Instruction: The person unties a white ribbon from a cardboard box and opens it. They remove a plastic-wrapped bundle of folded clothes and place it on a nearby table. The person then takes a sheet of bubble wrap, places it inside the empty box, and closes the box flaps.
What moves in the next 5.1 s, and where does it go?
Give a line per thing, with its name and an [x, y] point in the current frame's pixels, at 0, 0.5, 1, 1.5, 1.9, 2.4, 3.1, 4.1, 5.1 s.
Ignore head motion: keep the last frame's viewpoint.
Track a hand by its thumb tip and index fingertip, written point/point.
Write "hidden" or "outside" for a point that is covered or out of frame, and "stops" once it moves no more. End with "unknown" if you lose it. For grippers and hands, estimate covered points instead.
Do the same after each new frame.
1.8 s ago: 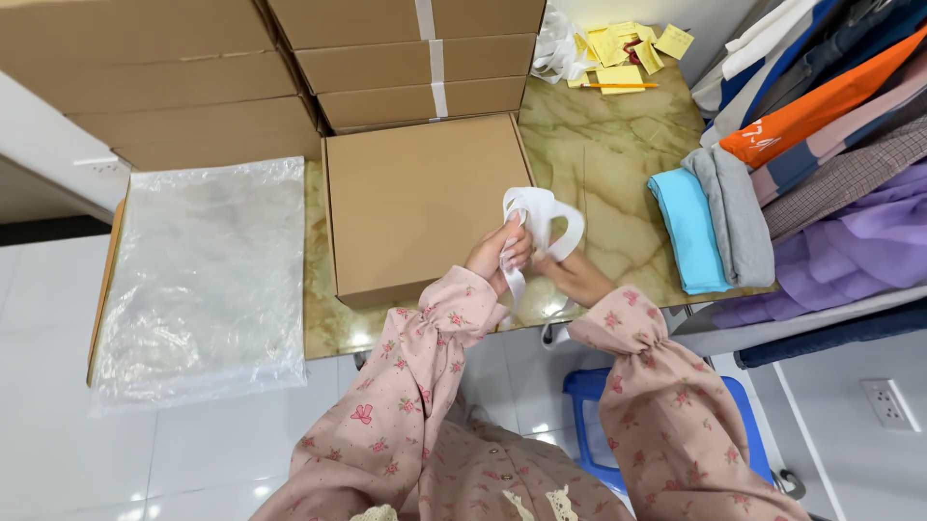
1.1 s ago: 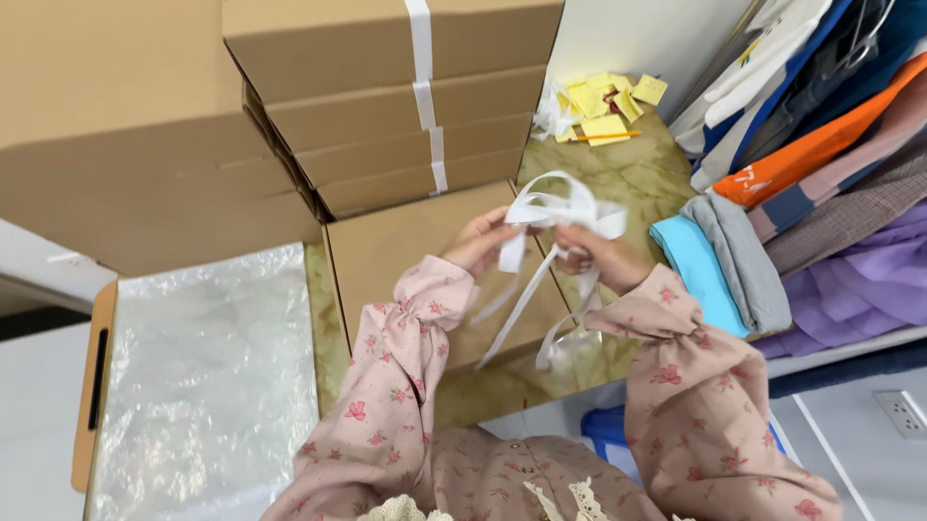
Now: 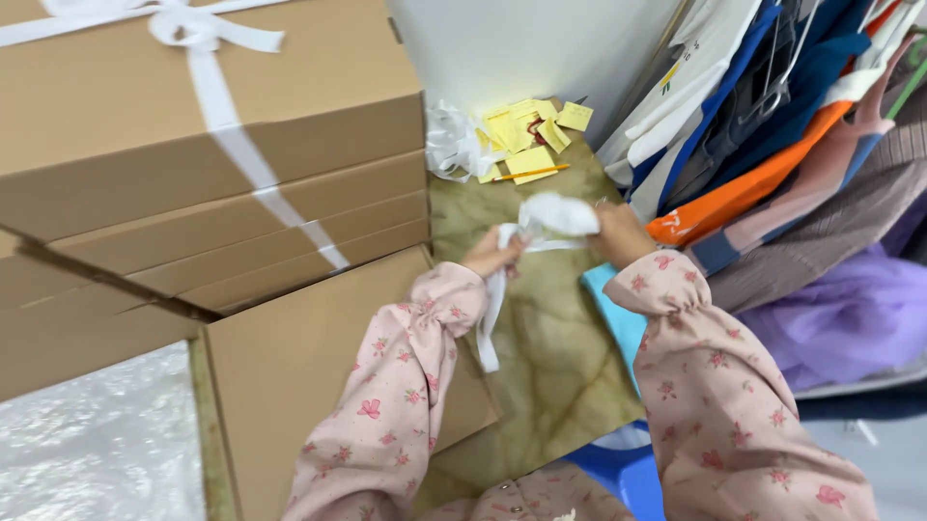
white ribbon: [547, 220] [532, 187] [448, 114] [445, 124] hidden hidden hidden hidden hidden
brown cardboard box with hinged lid: [336, 379] [336, 379] [336, 379] [336, 379] [336, 379] [336, 379] [351, 407] [380, 432] outside
left hand: [525, 239]/[519, 238] [542, 180]/[544, 184] [452, 177]/[451, 174] [470, 176]/[473, 174] [429, 212]/[437, 204] [241, 394]/[244, 386] [233, 502]/[260, 488] outside outside
right hand: [578, 233]/[586, 217] [531, 215]/[535, 203] [460, 119]/[454, 89] [484, 123]/[469, 116] [522, 141]/[511, 138] [502, 345]/[501, 316] [475, 398]/[500, 394] [519, 464]/[533, 453] [513, 354]/[516, 329]

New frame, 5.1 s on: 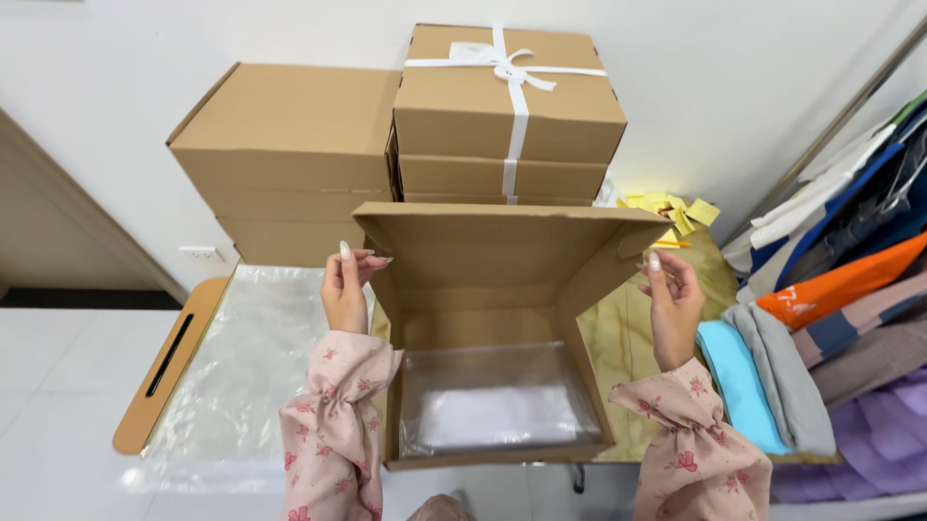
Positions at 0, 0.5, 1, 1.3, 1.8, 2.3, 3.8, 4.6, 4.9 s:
brown cardboard box with hinged lid: [490, 333] [478, 281] [481, 290] stops
clear plastic zip bag: [492, 398] [492, 398] [492, 398] [492, 398] [496, 387] [492, 394] [488, 338] [481, 354] [485, 349]
folded white garment: [495, 415] [495, 415] [495, 415] [495, 415] [503, 407] [499, 415] [466, 332] [481, 334] [483, 331]
left hand: [342, 252]/[365, 256] [360, 206]/[372, 209] [390, 284]/[401, 288] [418, 348]/[420, 352] [441, 383]/[411, 368] [442, 384]/[413, 383] [519, 341]/[518, 316] [566, 360]/[565, 348] [566, 362]/[567, 350]
right hand: [655, 261]/[657, 252] [600, 234]/[608, 217] [584, 288]/[582, 278] [572, 337]/[570, 331] [535, 386]/[553, 359] [538, 392]/[560, 368] [587, 327]/[585, 320] [584, 340]/[583, 334] [590, 338]/[588, 334]

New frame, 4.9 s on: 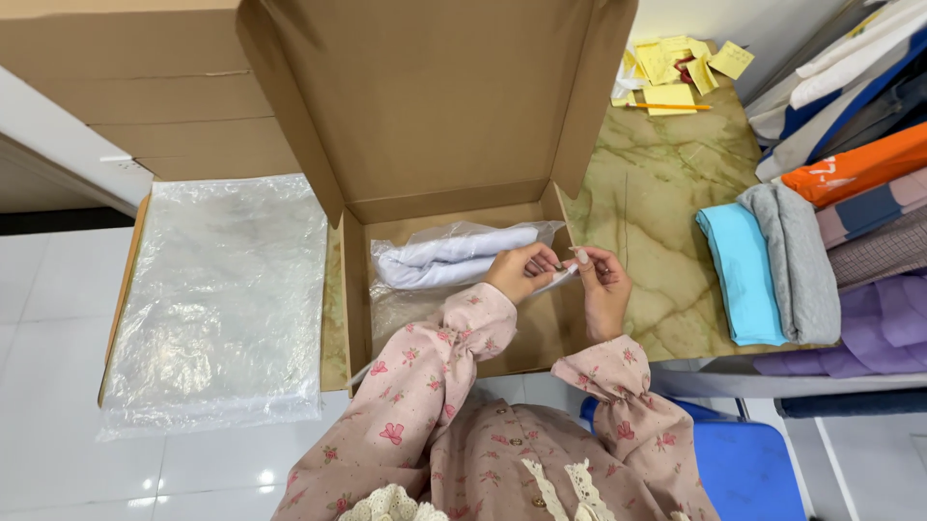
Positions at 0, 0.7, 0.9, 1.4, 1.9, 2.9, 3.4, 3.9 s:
clear plastic zip bag: [456, 275] [444, 261] [443, 256] [445, 251] [438, 245] [441, 252] [444, 259] [474, 256]
folded white garment: [452, 256] [443, 244] [443, 241] [443, 240] [440, 236] [443, 241] stops
left hand: [554, 278]/[555, 263] [561, 270]/[560, 263] [556, 264]/[556, 261] [552, 269]/[555, 262] [540, 287]/[533, 269] [562, 254]/[552, 244] [561, 245]/[557, 242] [501, 256]/[498, 253]
right hand: [582, 251]/[580, 246] [584, 245]/[584, 239] [585, 244]/[582, 240] [580, 241]/[578, 236] [566, 239]/[568, 235] [569, 238]/[567, 240] [572, 236]/[570, 235] [599, 230]/[596, 234]

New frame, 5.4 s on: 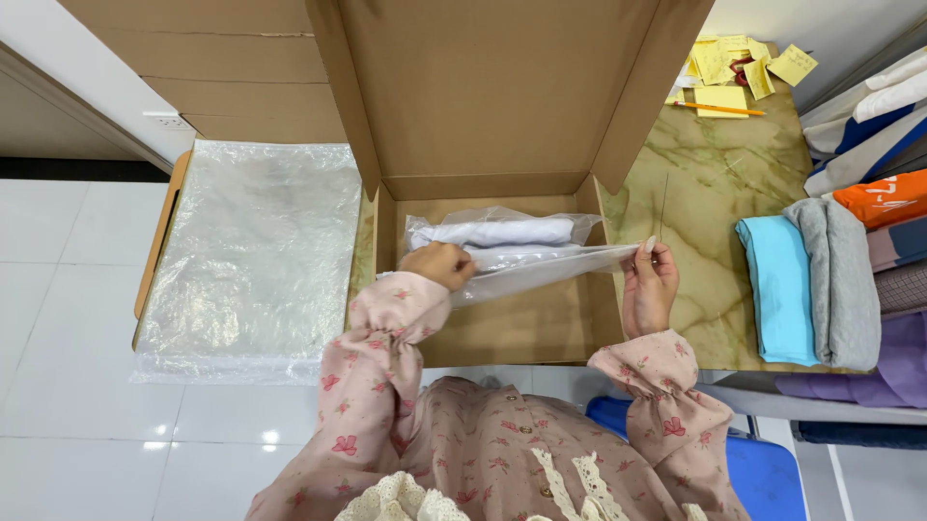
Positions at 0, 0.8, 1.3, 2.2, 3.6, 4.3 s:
clear plastic zip bag: [510, 256] [506, 242] [499, 235] [581, 227] [550, 227] [543, 262]
folded white garment: [495, 237] [496, 228] [494, 226] [512, 237] [696, 225] [713, 261]
left hand: [474, 266]/[462, 277] [431, 213]/[435, 218] [441, 228]/[441, 208] [476, 209]/[475, 208] [418, 200]/[416, 203] [467, 216]/[450, 188]
right hand: [649, 242]/[642, 246] [524, 268]/[521, 256] [496, 262]/[480, 220] [493, 279]/[496, 228] [703, 231]/[721, 222] [745, 246]/[726, 245]

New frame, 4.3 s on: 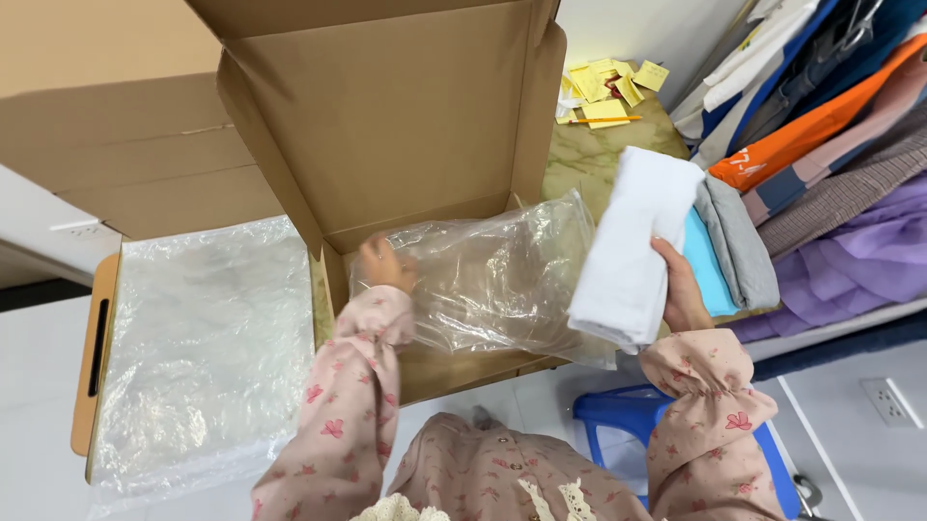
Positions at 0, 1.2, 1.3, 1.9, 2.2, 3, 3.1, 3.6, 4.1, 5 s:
clear plastic zip bag: [495, 282] [448, 272] stops
folded white garment: [634, 246] [610, 247] [642, 237] [649, 260] [649, 268] [655, 255] stops
rolled white patterned garment: hidden hidden hidden hidden hidden hidden hidden hidden [713, 203] [759, 179]
left hand: [415, 257]/[393, 234] [606, 250]/[589, 236] [629, 235]/[614, 224] [629, 253]/[611, 258] [631, 259]/[617, 261] [638, 253]/[596, 249] [639, 249]/[596, 243] [660, 256]/[609, 246] [659, 257]/[605, 246] [649, 252]/[608, 249]
right hand: [652, 228]/[639, 231] [620, 277]/[628, 237] [648, 266]/[654, 227] [715, 275]/[721, 243] [708, 301]/[706, 263] [731, 226]/[736, 207] [721, 219]/[724, 211] [718, 213]/[721, 225] [709, 215]/[718, 225] [764, 209]/[773, 209]

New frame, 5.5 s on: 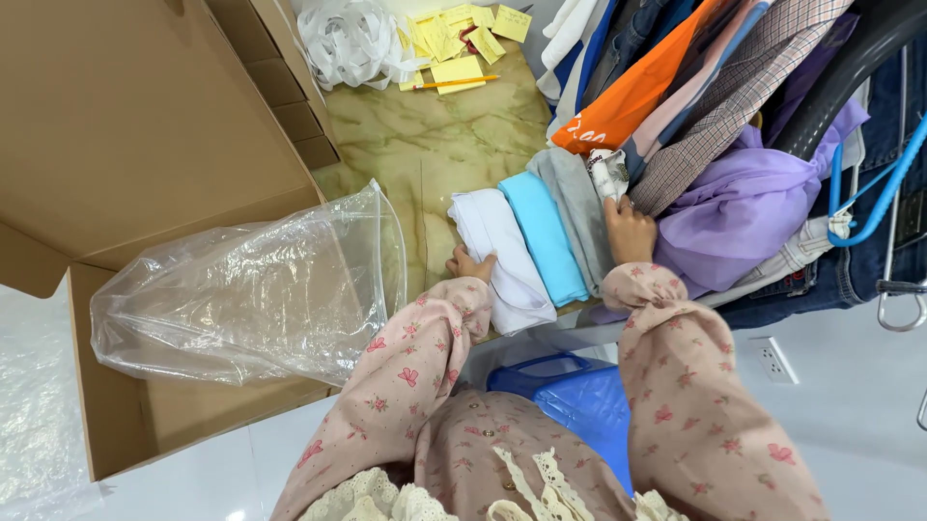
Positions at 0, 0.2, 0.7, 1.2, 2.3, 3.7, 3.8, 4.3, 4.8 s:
clear plastic zip bag: [261, 297] [261, 297] [261, 297] [261, 297] [261, 297] [261, 297] [261, 297] [267, 316] [245, 326]
rolled white patterned garment: [608, 175] [614, 170] [575, 217] [578, 219] [552, 228] stops
left hand: [496, 253]/[465, 246] [493, 255]/[463, 248] [492, 249]/[466, 244] [504, 262]/[467, 249] [493, 256]/[453, 248] [268, 313]/[259, 301] [237, 325]/[231, 316] [198, 354]/[150, 352] [155, 341]/[138, 348]
right hand: [614, 206]/[612, 212] [626, 199]/[624, 201] [595, 221]/[606, 222] [597, 221]/[609, 224] [578, 222]/[594, 208] [359, 305]/[380, 289] [362, 306]/[378, 288] [378, 319]/[393, 307] [374, 336]/[386, 327]

